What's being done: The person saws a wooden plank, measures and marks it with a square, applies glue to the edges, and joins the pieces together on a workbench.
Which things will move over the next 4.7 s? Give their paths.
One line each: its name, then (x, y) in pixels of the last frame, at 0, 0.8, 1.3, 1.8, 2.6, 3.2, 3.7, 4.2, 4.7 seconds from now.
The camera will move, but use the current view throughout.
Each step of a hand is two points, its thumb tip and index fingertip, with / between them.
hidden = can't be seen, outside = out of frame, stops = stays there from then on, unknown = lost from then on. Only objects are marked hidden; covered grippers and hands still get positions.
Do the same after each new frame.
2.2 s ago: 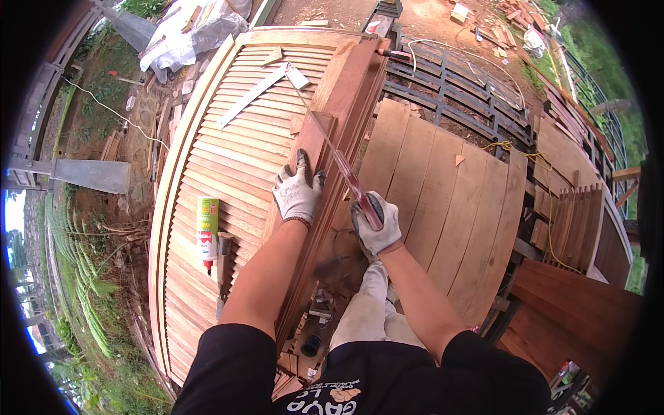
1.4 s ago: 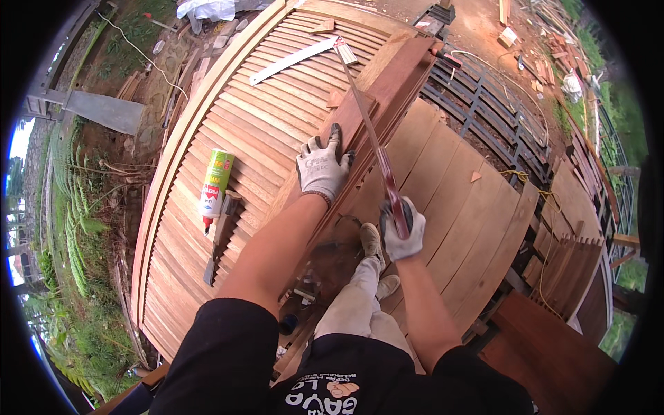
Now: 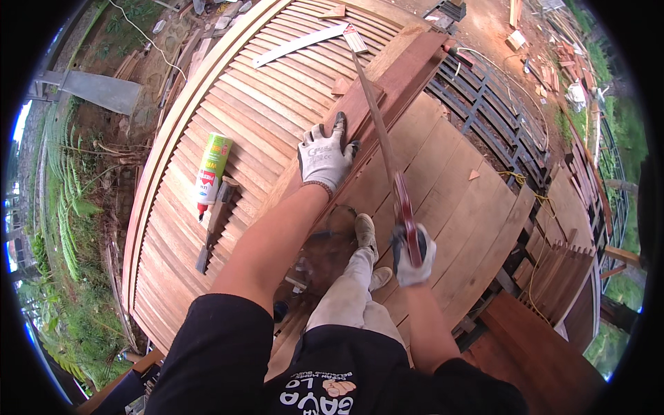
hand saw with red handle: (389, 161) (389, 163) (392, 180) (382, 117) (381, 112) (405, 154) (390, 141) (390, 153) (391, 121)
reddish wooden plank with mitred ends: (349, 116) (347, 115) (348, 113) (349, 109) (348, 106) (365, 118) (351, 110) stops
left hand: (356, 146)/(341, 115) (355, 144)/(340, 113) (353, 146)/(339, 117) (353, 139)/(338, 109) (352, 137)/(337, 108) (362, 153)/(357, 120) (360, 126)/(326, 102) (362, 130)/(327, 115) (370, 129)/(334, 114)
right hand: (399, 235)/(401, 230) (399, 240)/(400, 235) (398, 244)/(399, 241) (391, 182)/(395, 173) (388, 175)/(395, 172) (404, 225)/(406, 216) (390, 209)/(396, 203) (391, 219)/(396, 211) (393, 194)/(395, 188)

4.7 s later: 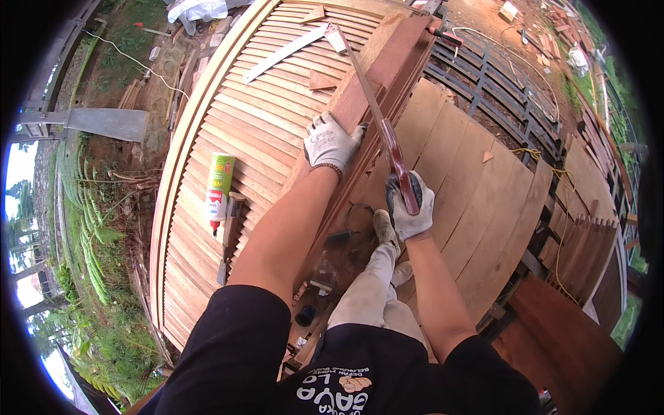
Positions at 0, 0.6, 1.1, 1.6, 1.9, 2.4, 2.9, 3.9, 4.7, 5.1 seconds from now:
hand saw with red handle: (378, 116) (392, 159) (378, 107) (389, 157) (378, 118) (393, 164) (382, 139) (395, 168) (392, 159) (375, 124)
right hand: (392, 189)/(393, 183) (405, 228)/(407, 223) (391, 179)/(394, 176) (404, 233)/(409, 226) (402, 192)/(401, 186) (409, 234)/(411, 231) (401, 215)/(404, 207) (409, 230)/(409, 227) (404, 215)/(405, 210) (393, 197)/(397, 188)

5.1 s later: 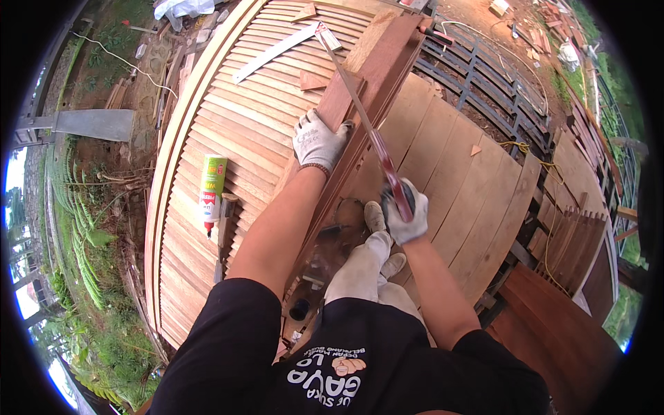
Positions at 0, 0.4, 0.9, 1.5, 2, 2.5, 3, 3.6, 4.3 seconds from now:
hand saw with red handle: (368, 124) (362, 111) (361, 113) (382, 146) (378, 126) (396, 167) (387, 134) (400, 191) (390, 186)
reddish wooden plank with mitred ends: (334, 109) (332, 111) (321, 103) (339, 114) (343, 111) (343, 112) (346, 110) (342, 111) hidden
left hand: (348, 125)/(311, 113) (347, 125)/(308, 112) (338, 115)/(298, 105) (353, 128)/(317, 114) (356, 128)/(318, 114) (354, 120)/(320, 109) (359, 123)/(322, 110) (353, 125)/(318, 112) unknown
right hand: (386, 196)/(389, 187) (381, 178)/(386, 170) (386, 178)/(387, 171) (401, 220)/(402, 207) (395, 198)/(396, 193) (411, 236)/(411, 231) (399, 196)/(402, 190) (411, 252)/(413, 247) (405, 266)/(408, 259)

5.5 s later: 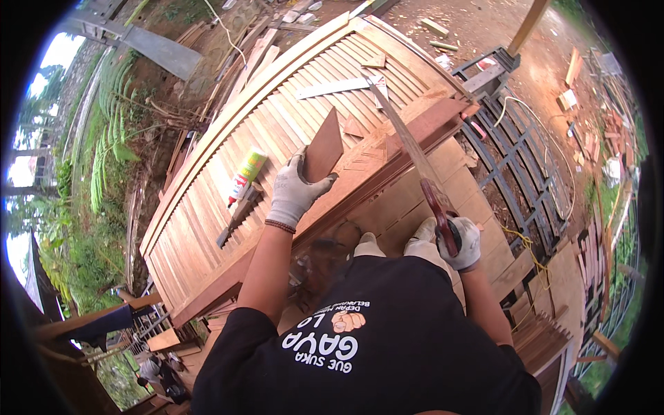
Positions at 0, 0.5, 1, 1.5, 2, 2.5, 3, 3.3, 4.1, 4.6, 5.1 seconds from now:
hand saw with red handle: (417, 158) (337, 143) stops
reddish wooden plank with mitred ends: (323, 151) (325, 169) (311, 151) (397, 35) (416, 41) (404, 48) (403, 51) (403, 56) (395, 52) (400, 53) (393, 49)
left hand: (333, 179)/(302, 149) (345, 190)/(319, 173) (410, 166)/(402, 127) (473, 100)/(480, 86) (448, 151)/(439, 133) (426, 184)/(416, 173) (419, 189)/(408, 178) (419, 194)/(409, 184) (411, 198)/(404, 188) (403, 203)/(396, 194) (408, 226)/(400, 218)
right hand: (438, 234)/(443, 224) (390, 168)/(373, 159) (441, 166)/(413, 135) (475, 116)/(477, 92) (458, 97)/(465, 80) (438, 98)/(449, 82) (435, 97)/(444, 83) (432, 87)/(438, 82) (415, 92)/(420, 68) (416, 75)/(421, 62) (413, 90)/(422, 68)

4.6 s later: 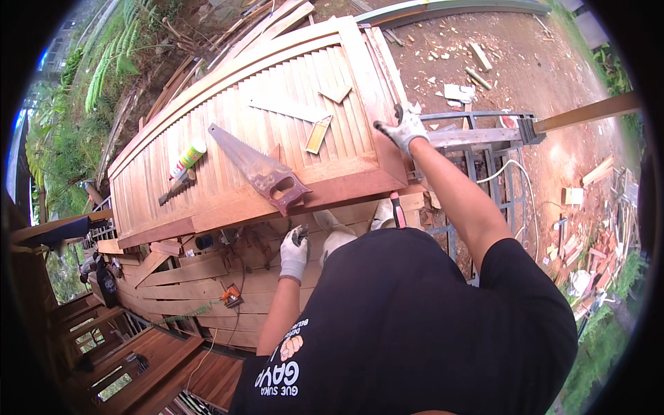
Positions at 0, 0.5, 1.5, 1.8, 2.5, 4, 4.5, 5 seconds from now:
metal try square with orange handle: (300, 112) (300, 112) (300, 112) (300, 112) (300, 112) (415, 164) (406, 154) (404, 152)
left hand: (303, 239)/(302, 228) (304, 257)/(302, 246) (299, 241)/(298, 229) (293, 247)/(294, 236) (300, 265)/(300, 264) (378, 219)/(379, 189) (380, 212)/(385, 185) (380, 209)/(388, 172)
right hand: (374, 124)/(399, 106) (368, 135)/(398, 112) (368, 134)/(394, 113) (442, 121)/(445, 120) (425, 127)/(422, 126) (415, 200)/(415, 203) (410, 185)/(413, 192) (409, 186)/(412, 192)

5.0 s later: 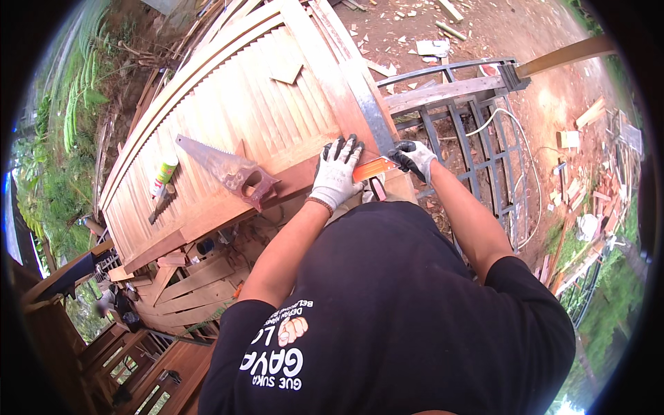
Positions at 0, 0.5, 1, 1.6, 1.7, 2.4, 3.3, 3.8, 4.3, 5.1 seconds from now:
metal try square with orange handle: (375, 118) (373, 119) (374, 117) (373, 116) (372, 115) (373, 114) (373, 114) (383, 115) (312, 129) (327, 108)
right hand: (386, 154)/(391, 159) (387, 154)/(389, 159) (387, 153)/(386, 155) (385, 151)/(383, 148) (385, 150)/(383, 148) (385, 148)/(384, 149) (383, 149)/(383, 148) (394, 153)/(392, 152) (334, 164)/(334, 163) (402, 160)/(404, 157)

